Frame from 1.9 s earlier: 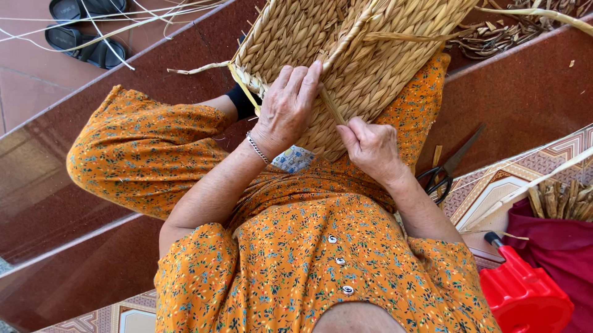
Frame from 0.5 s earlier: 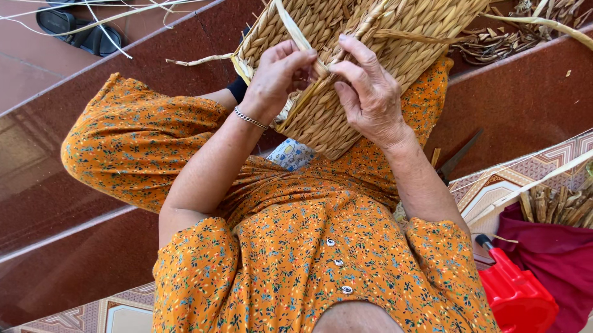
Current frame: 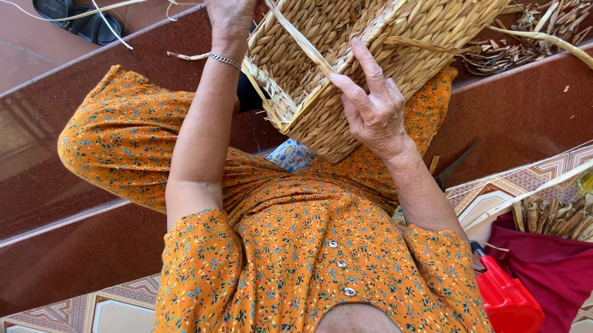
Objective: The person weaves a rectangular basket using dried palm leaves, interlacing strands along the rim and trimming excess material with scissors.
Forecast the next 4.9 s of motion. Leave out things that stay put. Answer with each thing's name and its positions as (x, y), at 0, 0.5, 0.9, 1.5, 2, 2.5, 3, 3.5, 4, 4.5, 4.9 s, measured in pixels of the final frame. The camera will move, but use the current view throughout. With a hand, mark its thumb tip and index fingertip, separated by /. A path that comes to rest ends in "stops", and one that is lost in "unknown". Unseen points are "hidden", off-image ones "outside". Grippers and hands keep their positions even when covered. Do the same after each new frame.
woven rectangular basket: (361, 48) (360, 52) (358, 54) (358, 55) (357, 55) (357, 54) (361, 52) (364, 58) stops
dried palm leaf strand: (296, 35) (294, 39) (296, 49) (291, 58) (292, 71) (297, 70) (297, 68) (358, 140) (352, 118) (333, 116) (332, 120)
left hand: outside outside/(239, 2) (301, 29)/(320, 44) (321, 83)/(314, 68) (319, 83)/(322, 78) (323, 76)/(322, 74) (327, 69)/(325, 69) (314, 81)/(324, 70) (339, 73)/(336, 65) (330, 92)/(328, 78) (329, 90)/(332, 68)
right hand: (342, 89)/(333, 75) (347, 92)/(335, 85) (346, 94)/(335, 86) (347, 93)/(332, 84) (349, 93)/(331, 81) (341, 99)/(342, 83) (339, 96)/(347, 99) (388, 193)/(394, 194) (373, 160)/(377, 140) (333, 132)/(343, 147) (327, 143)/(340, 158)

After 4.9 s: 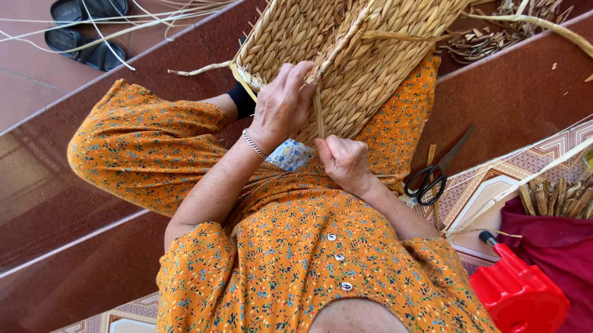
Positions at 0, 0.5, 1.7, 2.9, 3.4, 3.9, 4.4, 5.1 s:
dried palm leaf strand: (320, 116) (255, 120) hidden (273, 56) (294, 62) (343, 135) (320, 105) (314, 116)
left hand: (313, 87)/(312, 64) (302, 70)/(297, 63) unknown
right hand: (317, 139)/(331, 152) (307, 89)/(309, 85) (328, 93)/(308, 84) (320, 96)/(319, 89) (327, 109)/(330, 111) (375, 187)/(381, 187) (320, 117)/(329, 124) (312, 140)/(324, 151)

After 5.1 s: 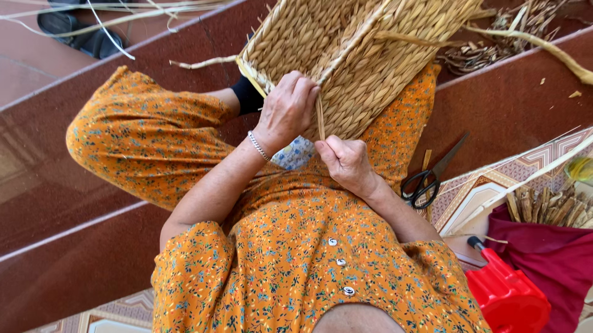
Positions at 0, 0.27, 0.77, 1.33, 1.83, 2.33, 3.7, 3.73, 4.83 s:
dried palm leaf strand: (321, 118) (316, 113) (278, 45) (298, 69) (288, 55) (285, 50) (294, 47) (294, 46) (338, 139)
left hand: (318, 89)/(313, 86) (311, 95)/(309, 81) (307, 61)/(309, 78) (283, 43)/(272, 24) (253, 35)/(261, 45) (298, 85)/(296, 81) (309, 91)/(305, 88) (308, 90)/(306, 86) (311, 98)/(316, 79)
right hand: (318, 142)/(329, 154) (309, 145)/(315, 153) (320, 79)/(321, 62) (320, 79)/(324, 63) (326, 109)/(311, 96) (326, 110)/(313, 95) (311, 101)/(318, 92) (311, 100)/(318, 92) (367, 184)/(371, 179)

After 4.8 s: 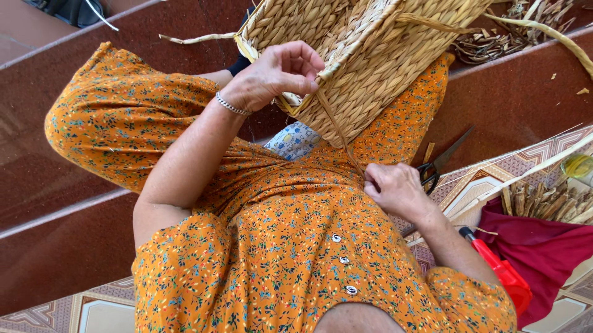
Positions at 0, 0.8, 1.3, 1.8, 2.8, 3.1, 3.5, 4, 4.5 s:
dried palm leaf strand: (339, 131) (327, 103) (326, 114) (313, 128) (281, 49) (285, 47) (284, 48) (287, 56) (303, 65)
left hand: (315, 86)/(322, 65) (318, 86)/(322, 61) (319, 86)/(317, 78) (317, 86)/(318, 72) (253, 28)/(246, 15) (275, 41)/(284, 54) (300, 70)/(299, 65) (307, 83)/(308, 68) (305, 75)/(307, 64)
right hand: (366, 180)/(371, 175) (327, 117)/(337, 131) (327, 140)/(337, 158) (333, 149)/(324, 160) (324, 99)/(311, 87) (325, 98)/(312, 86) (322, 99)/(312, 86) (314, 99)/(319, 86) (324, 104)/(329, 109)

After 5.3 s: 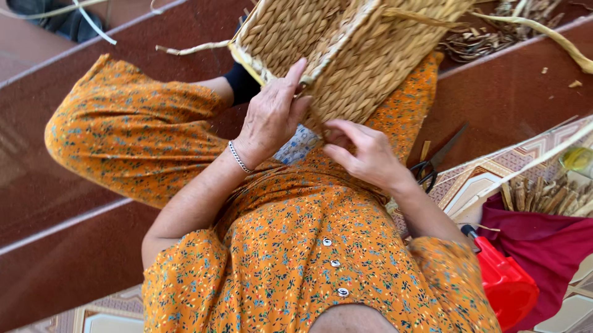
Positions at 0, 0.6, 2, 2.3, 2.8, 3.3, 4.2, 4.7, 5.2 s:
dried palm leaf strand: (315, 125) (315, 123) (268, 61) (277, 65) (280, 65) (283, 73) (329, 118) (316, 114) (283, 92)
left hand: (307, 101)/(302, 67) (310, 92)/(303, 93) (254, 59)/(239, 31) (254, 44)/(269, 55) (297, 88)/(296, 75) (299, 89)/(301, 72) (301, 102)/(302, 83) (306, 109)/(303, 83) (270, 93)/(274, 81)
right hand: (327, 153)/(332, 133) (313, 145)/(328, 156) (318, 111)/(304, 98) (319, 110)/(304, 97) (316, 110)/(303, 97) (310, 109)/(313, 96) (353, 148)/(359, 134) (317, 133)/(331, 140) (297, 129)/(305, 124)

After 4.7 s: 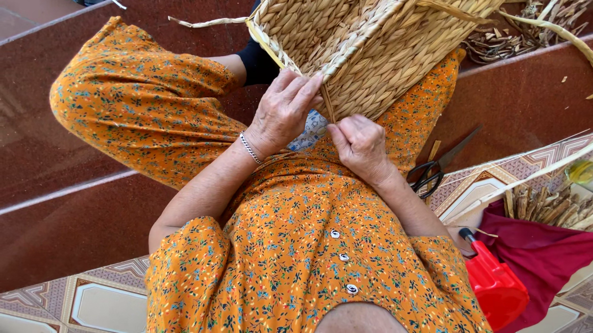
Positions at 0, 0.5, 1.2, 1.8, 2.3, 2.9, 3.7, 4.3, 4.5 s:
dried palm leaf strand: (329, 105) (299, 79) (286, 55) (298, 63) (301, 67) (333, 122) (316, 113) (261, 62) (276, 72)
left hand: (320, 99)/(320, 71) (284, 79)/(290, 66) (260, 29)/(258, 17) (309, 76)/(309, 65) (309, 79)/(315, 74) (313, 101)/(312, 83) (308, 108)/(308, 79) (256, 52)/(260, 34) (248, 29)/(252, 21)
right hand: (328, 125)/(342, 134) (311, 119)/(320, 114) (330, 96)/(316, 85) (329, 97)/(318, 84) (323, 93)/(329, 97) (352, 157)/(356, 147) (306, 135)/(324, 141) (321, 101)/(317, 87) (323, 98)/(316, 87)

